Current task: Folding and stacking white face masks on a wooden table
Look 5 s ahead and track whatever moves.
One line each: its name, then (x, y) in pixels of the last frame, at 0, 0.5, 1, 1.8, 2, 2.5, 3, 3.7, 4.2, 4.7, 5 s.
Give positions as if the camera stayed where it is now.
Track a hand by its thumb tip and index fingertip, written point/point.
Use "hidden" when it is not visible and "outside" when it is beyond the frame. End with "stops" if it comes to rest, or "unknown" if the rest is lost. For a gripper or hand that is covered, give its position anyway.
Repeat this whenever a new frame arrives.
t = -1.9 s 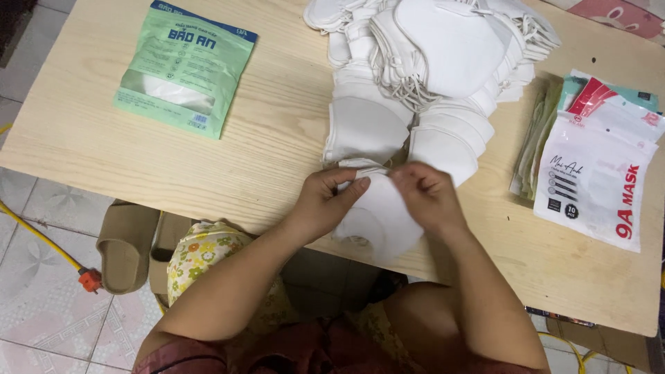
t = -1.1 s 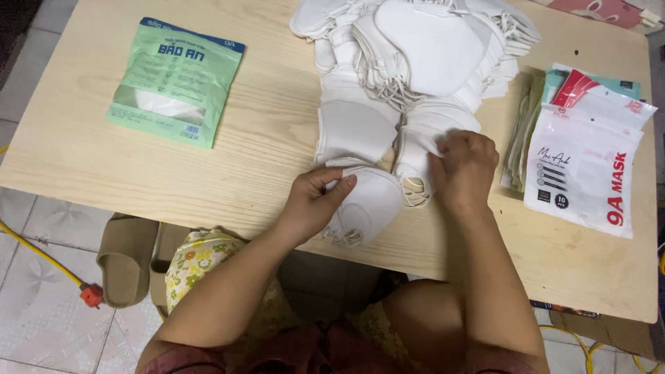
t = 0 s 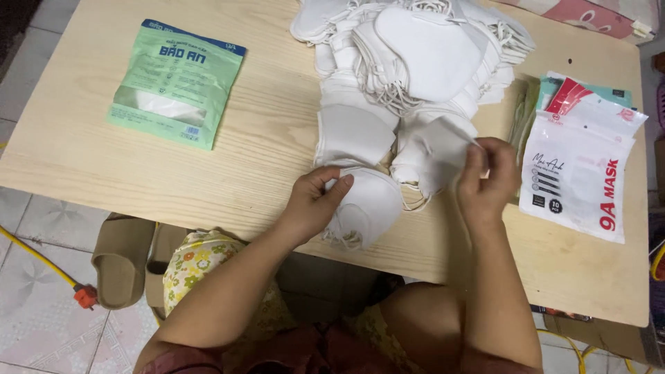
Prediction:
stack of white face masks: (367, 206) (368, 213) (371, 210) (418, 193) (430, 189) (436, 188) (395, 195) (362, 153) (293, 128) (259, 112) (297, 142)
white face mask: (434, 152) (376, 209) (376, 206) hidden hidden hidden hidden hidden hidden hidden hidden
white face mask: hidden (438, 146) (438, 146) (440, 139) (451, 141) (446, 182) (397, 191) hidden hidden hidden hidden
white face mask: hidden hidden hidden hidden hidden hidden hidden hidden (354, 142) (340, 154) (345, 173)
left hand: (347, 179)/(353, 177) (340, 173)/(354, 160) (345, 178)/(353, 183) (394, 161)/(397, 166) (402, 158)/(404, 163) (419, 150)/(422, 147) (366, 172)/(382, 166) (349, 143)/(361, 144) (250, 112)/(263, 104) (213, 107)/(228, 99) (280, 124)/(295, 123)
right hand: (477, 144)/(480, 141) (391, 182)/(391, 176) (389, 181)/(392, 174) (440, 161)/(461, 140) (461, 155)/(465, 152) (465, 174)/(466, 175) (412, 179)/(413, 183) (411, 168)/(410, 171) (358, 153)/(371, 111) (356, 151)/(360, 148) (356, 171)/(364, 157)

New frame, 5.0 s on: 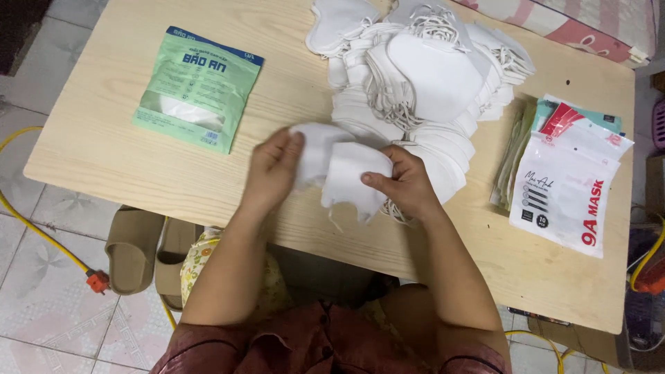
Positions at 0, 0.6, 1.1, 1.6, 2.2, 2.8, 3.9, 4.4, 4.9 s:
stack of white face masks: (315, 151) (343, 174) (302, 135) (297, 131) (298, 130) (344, 180) (284, 121) (337, 173) (346, 178)
white face mask: hidden hidden (350, 153) (348, 151) (351, 166) (351, 181) hidden hidden hidden
white face mask: hidden hidden hidden hidden hidden hidden (355, 152) (360, 174) (351, 178)
left hand: (300, 135)/(313, 134) (326, 149)/(338, 143) (280, 129)/(289, 112) (271, 128)/(277, 109) (284, 131)/(287, 113) (324, 153)/(337, 145) (267, 131)/(263, 107) (317, 146)/(326, 138) (327, 154)/(338, 146)
right hand: (364, 178)/(372, 165) (360, 160)/(363, 159) (361, 158)/(370, 131) (364, 150)/(365, 130) (375, 160)/(380, 150) (369, 161)/(371, 156) (379, 146)/(385, 139) (382, 156)/(389, 150) (377, 158)/(382, 154)

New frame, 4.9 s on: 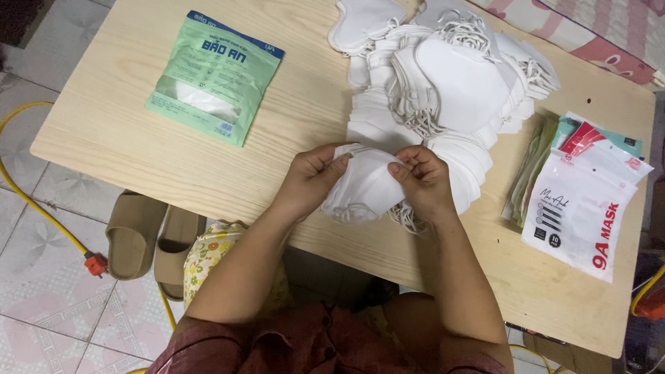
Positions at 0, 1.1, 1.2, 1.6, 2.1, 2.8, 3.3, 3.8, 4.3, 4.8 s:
stack of white face masks: (364, 182) (364, 181) (365, 183) (337, 156) (314, 145) (353, 184) (332, 156) (338, 160) stops
white face mask: hidden hidden hidden (377, 155) (365, 149) (358, 185) hidden hidden hidden hidden
thin bunch of white face masks: (463, 81) (463, 81) (463, 81) (463, 81) (463, 81) (463, 81) (463, 81) (463, 81) (468, 84) (534, 72)
left hand: (349, 157)/(359, 150) (346, 155)/(340, 115) (348, 154)/(344, 114) (314, 136)/(332, 123) (289, 128)/(283, 89) (349, 156)/(352, 132) (302, 130)/(292, 95) (310, 139)/(301, 104) stops
right hand: (396, 164)/(401, 160) (389, 164)/(396, 157) (386, 167)/(392, 162) (380, 151)/(386, 143) (382, 153)/(391, 153) (360, 171)/(365, 176) (441, 139)/(457, 131) (453, 134)/(482, 116) (490, 107)/(494, 110) (539, 99)/(532, 106)

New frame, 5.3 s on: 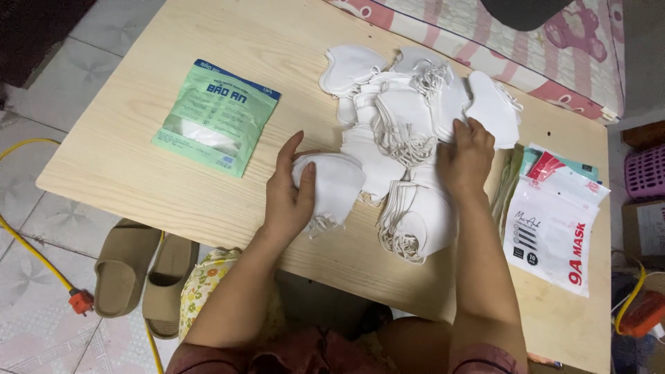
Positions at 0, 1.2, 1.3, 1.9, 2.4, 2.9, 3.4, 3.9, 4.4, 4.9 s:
stack of white face masks: (332, 186) (326, 182) (322, 180) (308, 172) (325, 183) (333, 189) (352, 204) (354, 201) (357, 203) (361, 212)
bunch of white face masks: (405, 117) (401, 119) (410, 116) (371, 184) (377, 191) (406, 182) (359, 201) hidden hidden hidden
small bunch of white face masks: hidden hidden hidden (402, 121) (402, 121) (402, 121) (402, 121) (392, 119) (408, 146) (401, 184)
left hand: (310, 167)/(300, 134) (300, 164)/(291, 133) (295, 161)/(283, 129) (277, 153)/(254, 121) (299, 161)/(289, 126) (305, 166)/(302, 134) (322, 165)/(340, 162) (329, 174)/(336, 164) (333, 176)/(344, 171) (339, 180)/(351, 176)
right hand: (445, 146)/(457, 122) (403, 128)/(419, 115) (411, 131)/(428, 116) (375, 185)/(401, 158) (374, 191)/(389, 168) (412, 184)/(437, 153) (365, 191)/(381, 174) (373, 130)/(393, 99) (433, 138)/(437, 126) (417, 201)/(419, 196)

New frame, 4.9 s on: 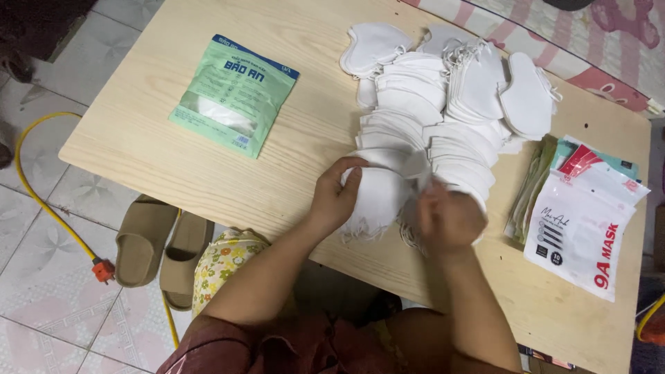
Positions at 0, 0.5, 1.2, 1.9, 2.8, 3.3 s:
stack of white face masks: (374, 198) (382, 196) (374, 203) (388, 201) (345, 180) (353, 207)
small bunch of white face masks: (419, 171) (384, 205) (379, 201) hidden hidden hidden
left hand: (353, 165)/(366, 161) (354, 163)/(369, 161) (351, 163)/(364, 164) (377, 180)/(369, 156) (333, 166)/(321, 136) (350, 193)/(343, 169)
right hand: (435, 191)/(437, 186) (366, 213)/(362, 205) (411, 198)/(410, 202) (409, 201)/(415, 194) (411, 180)/(411, 176) (404, 172)/(411, 160)

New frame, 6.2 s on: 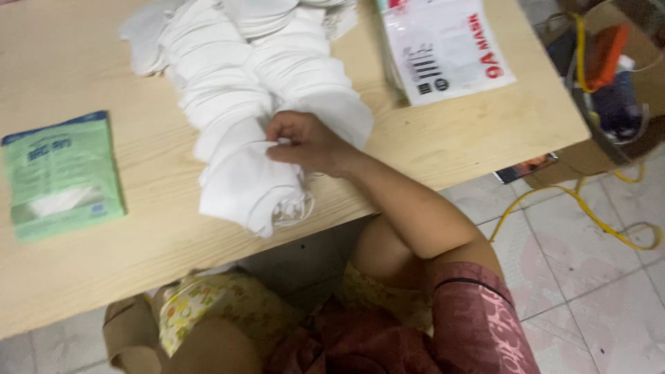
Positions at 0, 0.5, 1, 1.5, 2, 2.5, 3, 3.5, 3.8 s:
stack of white face masks: (253, 187) (253, 187) (251, 192) (266, 210) (260, 213) (274, 207) (264, 198) (271, 202) (275, 201)
right hand: (270, 152)/(271, 140) (269, 154)/(272, 141) (272, 152)/(273, 137) (279, 169)/(277, 152) (293, 171)/(279, 144) (287, 212)/(272, 163) (272, 227)/(275, 180) (283, 213)/(277, 156) (289, 229)/(277, 166)

